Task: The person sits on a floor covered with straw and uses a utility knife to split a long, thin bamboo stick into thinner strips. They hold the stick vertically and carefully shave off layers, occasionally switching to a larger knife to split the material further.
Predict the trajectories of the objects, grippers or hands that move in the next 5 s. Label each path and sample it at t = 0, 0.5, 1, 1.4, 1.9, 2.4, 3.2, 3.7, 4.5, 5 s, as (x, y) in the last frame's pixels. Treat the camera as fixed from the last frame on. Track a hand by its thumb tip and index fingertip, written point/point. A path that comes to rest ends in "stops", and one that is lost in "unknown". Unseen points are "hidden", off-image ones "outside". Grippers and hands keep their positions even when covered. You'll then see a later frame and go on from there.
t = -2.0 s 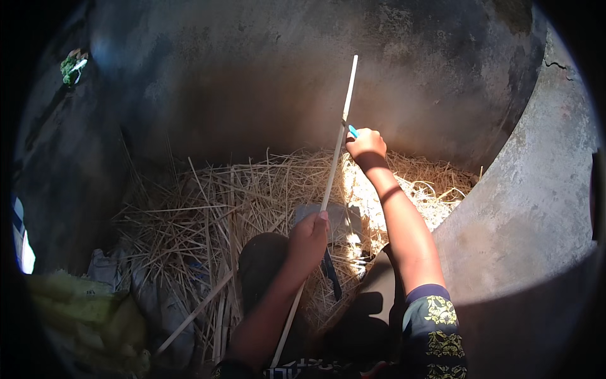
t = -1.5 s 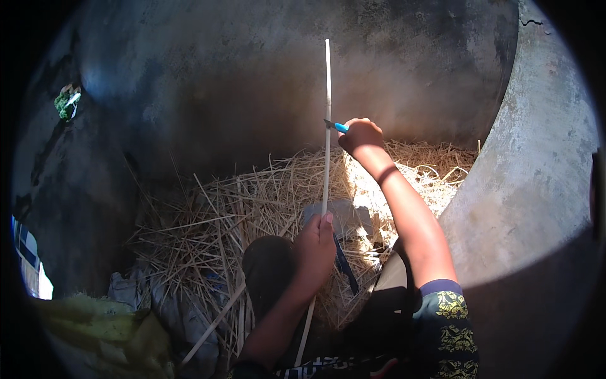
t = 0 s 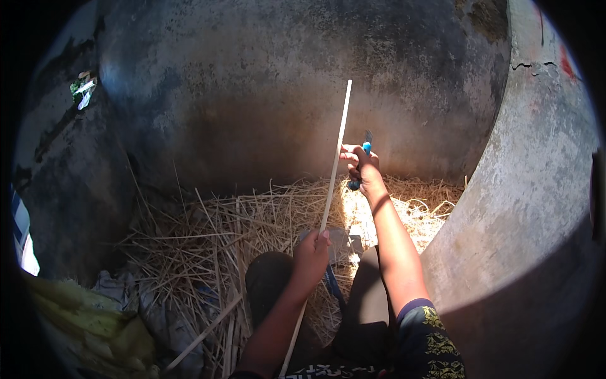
long thin bamboo strip: (325, 220) (329, 216) (337, 218) (316, 211) (320, 211) (315, 205) (324, 224) (337, 229) (340, 229) (333, 238)
blue utility knife: (364, 157) (361, 157) (361, 159) (376, 161) (441, 219) (434, 229) (365, 175) (370, 179) (378, 183) (371, 179)
left hand: (326, 233)/(326, 245) (326, 232)/(328, 244) (330, 230)/(334, 243) (314, 229)/(316, 241) (318, 231)/(322, 243) (312, 227)/(314, 240) (325, 236)/(325, 248) (337, 244)/(335, 252) (338, 242)/(341, 254) (337, 258)/(327, 260)
right hand: (352, 149)/(348, 149) (349, 143)/(346, 145) (355, 142)/(349, 143) (378, 134)/(357, 130) (419, 244)/(325, 259) (409, 270)/(308, 280) (351, 152)/(346, 156) (365, 156)/(360, 153) (377, 154)/(376, 163) (361, 158)/(357, 157)

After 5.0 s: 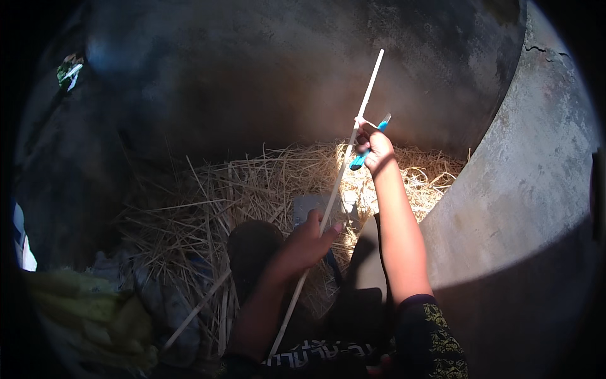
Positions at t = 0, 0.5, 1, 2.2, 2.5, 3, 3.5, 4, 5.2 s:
long thin bamboo strip: (330, 204) (339, 223) (304, 174) (303, 232) (274, 222) (282, 189) (307, 201) (338, 219) (290, 200)
blue utility knife: (371, 143) (396, 145) (332, 187) (351, 150) (296, 213) (301, 202) (340, 163) (397, 137) (321, 182)
left hand: (334, 225)/(324, 228) (320, 254)/(320, 262) (294, 234)/(300, 246) (271, 316)/(265, 327) (257, 280)/(258, 296) (275, 266)/(274, 279) (281, 291)/(277, 306) (293, 322)/(286, 320) (269, 291)/(268, 297)
right hand: (361, 120)/(357, 119) (386, 140)/(384, 149) (323, 188)/(332, 195) (352, 151)/(352, 155) (290, 211)/(293, 210) (292, 185)/(299, 194) (339, 157)/(339, 160) (392, 133)/(394, 140) (319, 187)/(322, 190)

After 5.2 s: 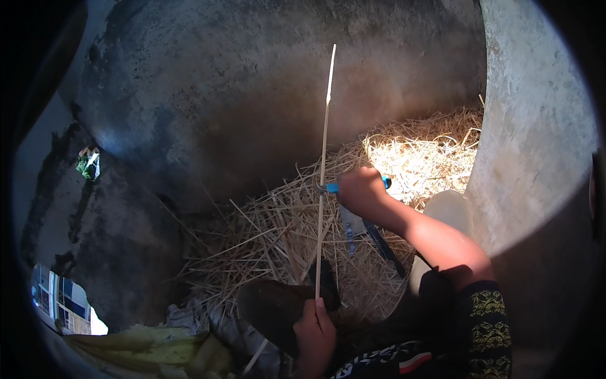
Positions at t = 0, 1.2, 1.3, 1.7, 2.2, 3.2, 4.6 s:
long thin bamboo strip: (321, 213) (324, 219) (338, 231) (324, 215) (338, 222) (311, 202) (300, 179)
blue utility knife: (348, 186) (345, 193) (356, 166) (348, 185) (357, 150) (358, 156) (347, 185)
left hand: (322, 302)/(323, 308) (327, 290)/(332, 302) (339, 304)/(339, 317) (325, 301)/(331, 317) (336, 312)/(344, 329) (313, 280)/(323, 295) (324, 220)/(318, 225)
right hand: (347, 191)/(352, 192) (341, 197)/(343, 197) (353, 168)/(354, 168) (344, 186)/(346, 188) (356, 149)/(356, 154) (350, 156)/(354, 156) (338, 191)/(338, 182)

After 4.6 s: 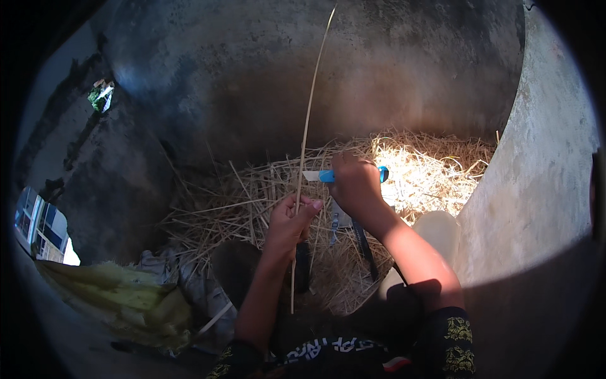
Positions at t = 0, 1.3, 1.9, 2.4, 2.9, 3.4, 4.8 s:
long thin bamboo strip: (303, 156) (279, 191) (289, 184) (310, 178) (313, 189) (325, 207) (370, 217)
blue utility knife: (346, 175) (335, 188) (342, 183) (330, 196) (334, 202) (349, 199) (424, 131)
left hand: (315, 202)/(307, 205) (300, 216)/(299, 216) (292, 213)/(303, 220) (308, 226)/(307, 229) (312, 239)/(312, 242) (322, 243)/(321, 250) (336, 279)/(329, 287)
right hand: (335, 178)/(338, 170) (330, 186)/(329, 183) (327, 180)/(337, 184) (311, 183)/(323, 195) (324, 185)/(332, 194) (338, 183)/(348, 192) (417, 130)/(422, 136)

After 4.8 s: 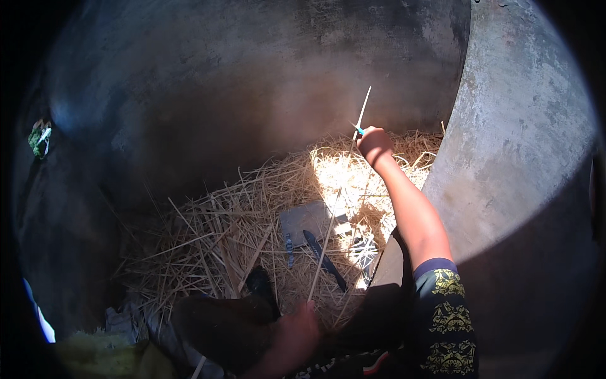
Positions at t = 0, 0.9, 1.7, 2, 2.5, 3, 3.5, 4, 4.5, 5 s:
long thin bamboo strip: (329, 235) (303, 186) (211, 213) (206, 211) (213, 212) (216, 218) (234, 225) (263, 207) (300, 187) (263, 189)
blue utility knife: (365, 135) (365, 124) (292, 228) (292, 225) (291, 227) (278, 240) (281, 225) (287, 214) (328, 153) (293, 209)
left hand: (310, 305)/(305, 314) (293, 281)/(300, 290) (250, 266)/(258, 270) (252, 267)/(256, 268) (254, 268)/(258, 267) (255, 266)/(259, 267) (257, 267)/(267, 268) (272, 271)/(283, 259) (296, 279)/(307, 288) (275, 269)/(285, 281)
right hand: (358, 135)/(364, 140) (353, 126)/(359, 131) (280, 235)/(283, 231) (280, 231)/(284, 228) (279, 235)/(284, 229) (264, 263)/(270, 259) (262, 241)/(270, 243) (259, 213)/(262, 226) (305, 137)/(301, 153) (282, 213)/(290, 209)

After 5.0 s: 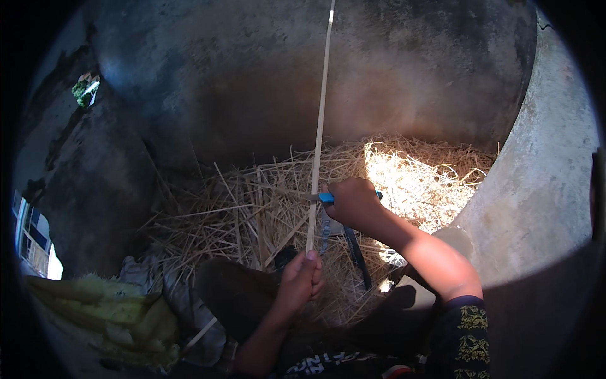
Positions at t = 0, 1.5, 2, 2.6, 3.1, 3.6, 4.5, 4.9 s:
long thin bamboo strip: (316, 171) (325, 180) (308, 170) (304, 172) (302, 167) (305, 170) (307, 174) (352, 191)
blue utility knife: (341, 197) (354, 156) (341, 196) (335, 189) (359, 162) (333, 198) (334, 209) (369, 160)
left hand: (311, 252)/(318, 266) (320, 259)/(324, 275) (307, 250)/(316, 270) (302, 244)/(308, 264) (300, 242)/(306, 261) (308, 251)/(316, 268) (310, 258)/(321, 276) (335, 278)/(338, 295)
right hand: (330, 198)/(337, 196) (352, 156)/(355, 157) (331, 195)/(338, 194) (326, 181)/(327, 178) (351, 158)/(354, 157) (326, 191)/(328, 189) (321, 208)/(329, 207) (356, 162)/(362, 160)

